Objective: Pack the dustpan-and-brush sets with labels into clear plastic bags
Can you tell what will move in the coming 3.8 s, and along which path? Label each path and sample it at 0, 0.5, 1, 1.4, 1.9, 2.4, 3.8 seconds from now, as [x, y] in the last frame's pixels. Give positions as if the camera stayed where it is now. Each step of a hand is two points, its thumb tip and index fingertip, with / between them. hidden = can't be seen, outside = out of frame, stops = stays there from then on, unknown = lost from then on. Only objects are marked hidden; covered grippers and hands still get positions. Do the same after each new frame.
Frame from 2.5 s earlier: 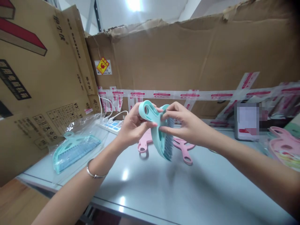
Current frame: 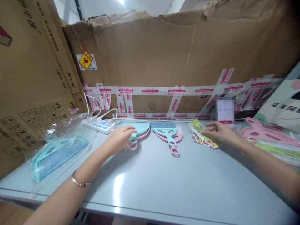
pink dustpan: [267, 139] [251, 123] [237, 108] [227, 98] [151, 137] [156, 132] [157, 140]
pink brush with white bristles: [268, 140] [252, 125] [237, 110] [226, 100] [153, 137] [155, 132] [158, 139]
clear plastic bag: [266, 144] [249, 128] [234, 113] [224, 103] [158, 142] [158, 125] [55, 131]
green-yellow paper label: [274, 151] [255, 148] [232, 145] [210, 143] stops
green-yellow paper label: [202, 133] [196, 134] stops
left hand: [128, 135]/[136, 135] [131, 134]/[138, 134] [131, 134]/[138, 134] [132, 131]/[138, 129] [143, 128]/[140, 129] [133, 120]/[135, 125] [97, 111]/[93, 104]

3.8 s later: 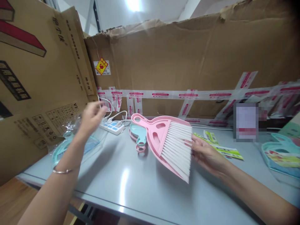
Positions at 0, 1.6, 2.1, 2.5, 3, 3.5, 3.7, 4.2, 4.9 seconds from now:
pink dustpan: [166, 144] [143, 131] [146, 132] stops
pink brush with white bristles: [168, 142] [179, 135] stops
teal dustpan: [283, 158] [283, 158] [283, 158] [202, 137] [162, 127] [166, 123] [165, 127] [165, 131] [165, 130]
teal hand brush: [284, 160] [284, 160] [284, 160] [203, 138] [163, 128] [166, 123] [166, 127] stops
clear plastic bag: [282, 165] [282, 165] [282, 165] [214, 147] [164, 134] [165, 126] [164, 128] [134, 102] [81, 118]
green-yellow paper label: [285, 159] [285, 159] [285, 159] [202, 138] [156, 126] [164, 124] [167, 131] [171, 132] [174, 130]
left hand: [109, 112]/[106, 105] [142, 143]/[147, 133] [141, 128]/[142, 124] [143, 121]/[145, 119] [149, 126]/[145, 130] [150, 123]/[151, 126] [149, 123]/[149, 135] [110, 103]/[111, 109] [113, 108]/[113, 104]
right hand: [182, 142]/[179, 137] [199, 136]/[191, 129] unknown

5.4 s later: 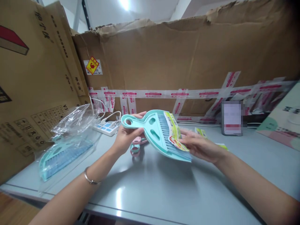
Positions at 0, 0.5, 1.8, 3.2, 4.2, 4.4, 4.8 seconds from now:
teal dustpan: [159, 134] [155, 140] [139, 130] [120, 136] [160, 158] [160, 158] [156, 150]
teal hand brush: [160, 132] [156, 137] [170, 129] [172, 130] [172, 130] [171, 131] [171, 127]
green-yellow paper label: [174, 131] [216, 145] stops
left hand: [144, 127]/[142, 119] [144, 135]/[141, 127] [142, 141]/[138, 138] [65, 110]/[84, 122] [153, 141]/[156, 141] [152, 142]/[156, 141] [147, 137]/[151, 137]
right hand: [180, 140]/[170, 130] [204, 124]/[205, 122] [182, 138]/[169, 133] [200, 122]/[195, 116] [181, 128]/[179, 131] [177, 133]/[174, 127] [177, 137]/[172, 135]

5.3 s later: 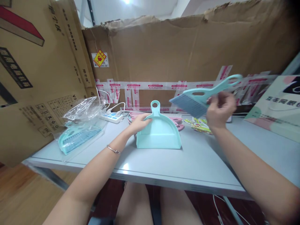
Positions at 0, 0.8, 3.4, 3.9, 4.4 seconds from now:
teal hand brush: [199, 99] [161, 132] [160, 130] [159, 130] [158, 126]
green-yellow paper label: [201, 124] [201, 124] [208, 126] [214, 130] [209, 107]
left hand: [152, 119]/[157, 117] [162, 123]/[162, 117] [157, 120]/[156, 121] [157, 120]/[156, 120] [153, 116]/[153, 116]
right hand: [214, 94]/[214, 95] [165, 119]/[165, 120] [207, 118]/[207, 118] [224, 111]/[224, 114] [206, 105]/[207, 105]

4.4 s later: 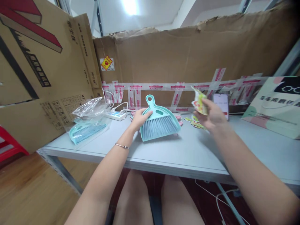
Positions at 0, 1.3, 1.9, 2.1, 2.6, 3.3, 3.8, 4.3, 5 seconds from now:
teal dustpan: [158, 122] [156, 114] [159, 121] [158, 121] [158, 123] [161, 122] [167, 119] [163, 120] [161, 120]
teal hand brush: [157, 121] [155, 114] [158, 120] [158, 121] [158, 123] [161, 121] [166, 118] [162, 119] [160, 119]
clear plastic bag: [90, 108] [90, 108] [90, 108] [89, 108] [123, 104] [146, 94] [148, 103] [144, 108] [153, 105]
green-yellow paper label: [200, 102] [157, 113] [163, 122] [162, 121] [166, 123] [170, 121] [169, 121] [167, 122] [166, 122]
left hand: [153, 111]/[153, 112] [152, 117]/[149, 109] [119, 99]/[118, 98] [103, 106]/[102, 106] [127, 112]/[130, 101] [137, 112]/[145, 96] [151, 121]/[161, 106] [138, 107]/[126, 98] [139, 103]/[141, 107]
right hand: [199, 102]/[199, 101] [165, 117]/[168, 122] [161, 121]/[161, 118] [160, 121]/[161, 118] [162, 121]/[160, 118] [165, 121]/[162, 117] [167, 120]/[167, 116] [164, 122]/[163, 118] [164, 122]/[162, 118]

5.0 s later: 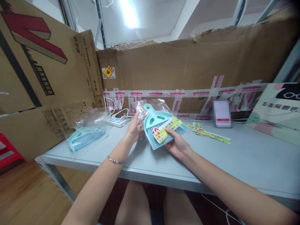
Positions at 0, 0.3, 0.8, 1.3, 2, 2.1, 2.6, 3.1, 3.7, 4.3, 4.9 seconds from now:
teal dustpan: [161, 127] [165, 125] [167, 125] [160, 124] [160, 127] [160, 127] [161, 125] [163, 120] [161, 120] [158, 117] [155, 122]
teal hand brush: [161, 126] [165, 125] [166, 124] [160, 124] [160, 126] [160, 127] [161, 124] [163, 119] [161, 119] [158, 116] [155, 122]
clear plastic bag: [152, 112] [152, 113] [159, 117] [159, 119] [160, 124] [160, 124] [161, 125] [163, 123] [161, 122] [158, 120] [155, 125]
green-yellow paper label: [167, 129] [170, 128] [168, 128] [161, 127] [160, 126] [160, 125] [159, 122] [162, 117] [160, 117] [157, 117] [154, 120]
left hand: [139, 111]/[141, 114] [150, 117]/[153, 118] [162, 131]/[158, 124] [156, 130]/[154, 123] [153, 127]/[151, 125] [151, 125]/[150, 125] [152, 127]/[153, 123] [154, 130]/[150, 116] [155, 130]/[150, 122] [148, 123]/[146, 122] [142, 119]/[140, 121]
right hand: [164, 129]/[163, 125] [167, 128]/[167, 124] [171, 126]/[172, 125] [177, 124]/[177, 122] [171, 127]/[170, 128] [170, 127]/[169, 127] [171, 133]/[171, 127] [172, 127]/[175, 129] [172, 125]/[172, 130] [171, 128]/[172, 121] [159, 154]/[159, 126]

